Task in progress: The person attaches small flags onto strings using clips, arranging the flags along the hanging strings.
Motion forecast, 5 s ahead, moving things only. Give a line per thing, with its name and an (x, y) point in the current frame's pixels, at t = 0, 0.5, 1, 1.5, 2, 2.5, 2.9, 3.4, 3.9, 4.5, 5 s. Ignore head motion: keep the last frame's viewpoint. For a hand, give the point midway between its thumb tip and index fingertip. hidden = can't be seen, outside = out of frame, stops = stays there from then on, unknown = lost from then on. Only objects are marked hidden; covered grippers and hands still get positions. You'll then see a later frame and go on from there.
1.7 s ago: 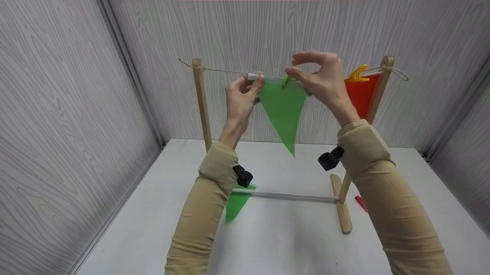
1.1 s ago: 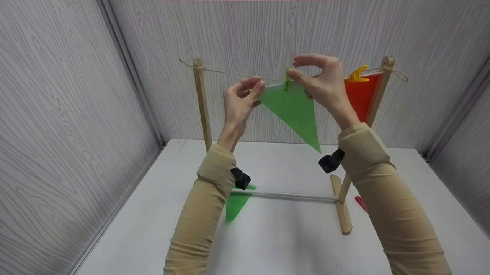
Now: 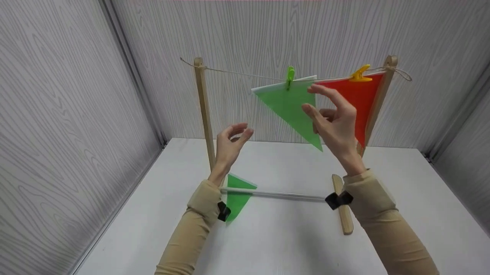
green triangular flag: (238, 195) (238, 195) (238, 195) (238, 195) (241, 195) (257, 211) (258, 212) (266, 222) (266, 222) (277, 223) (282, 218)
left hand: (247, 125) (243, 163) (240, 188) (242, 192) (245, 197) (252, 200) (252, 204) (261, 208) (262, 208) (263, 198) (256, 194)
right hand: (304, 94) (322, 146) (338, 173) (339, 178) (322, 184) (298, 195) (282, 198) (276, 200) (277, 201) (280, 198) (282, 192)

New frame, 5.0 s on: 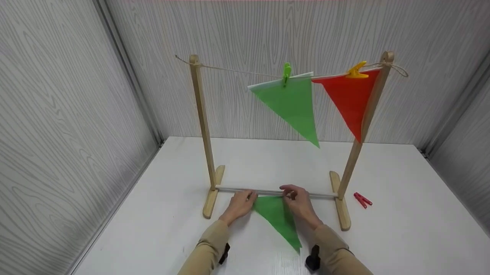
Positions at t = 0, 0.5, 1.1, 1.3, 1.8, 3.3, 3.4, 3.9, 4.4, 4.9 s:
green triangular flag: (280, 215) (282, 214) (281, 213) (280, 208) (273, 195) (273, 195) (273, 195) (272, 195) (271, 192) (263, 176)
red clip: (362, 200) (362, 200) (362, 200) (362, 200) hidden (362, 200) (362, 200) (362, 199) (366, 192) (368, 185)
left hand: (254, 191) (255, 195) (256, 192) (253, 189) (247, 184) (248, 184) (248, 184) (247, 185) (245, 181) (239, 168)
right hand: (280, 190) (281, 187) (282, 186) (291, 184) (354, 185) (362, 198) (362, 198) (362, 199) (365, 192) (371, 179)

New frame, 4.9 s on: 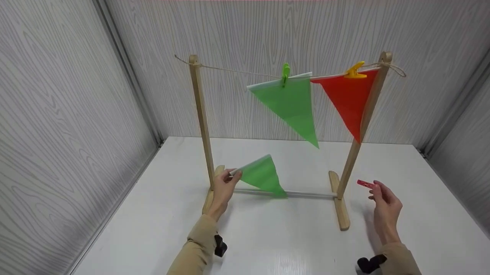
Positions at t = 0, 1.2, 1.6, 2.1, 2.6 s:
green triangular flag: (263, 176) (238, 141) (232, 123) (227, 116) (224, 108)
red clip: (367, 185) (331, 163) (292, 138) (268, 108) (250, 86)
left hand: (238, 168) (208, 123) (202, 106) (196, 95) (193, 86)
right hand: (370, 179) (336, 155) (297, 130) (272, 98) (254, 77)

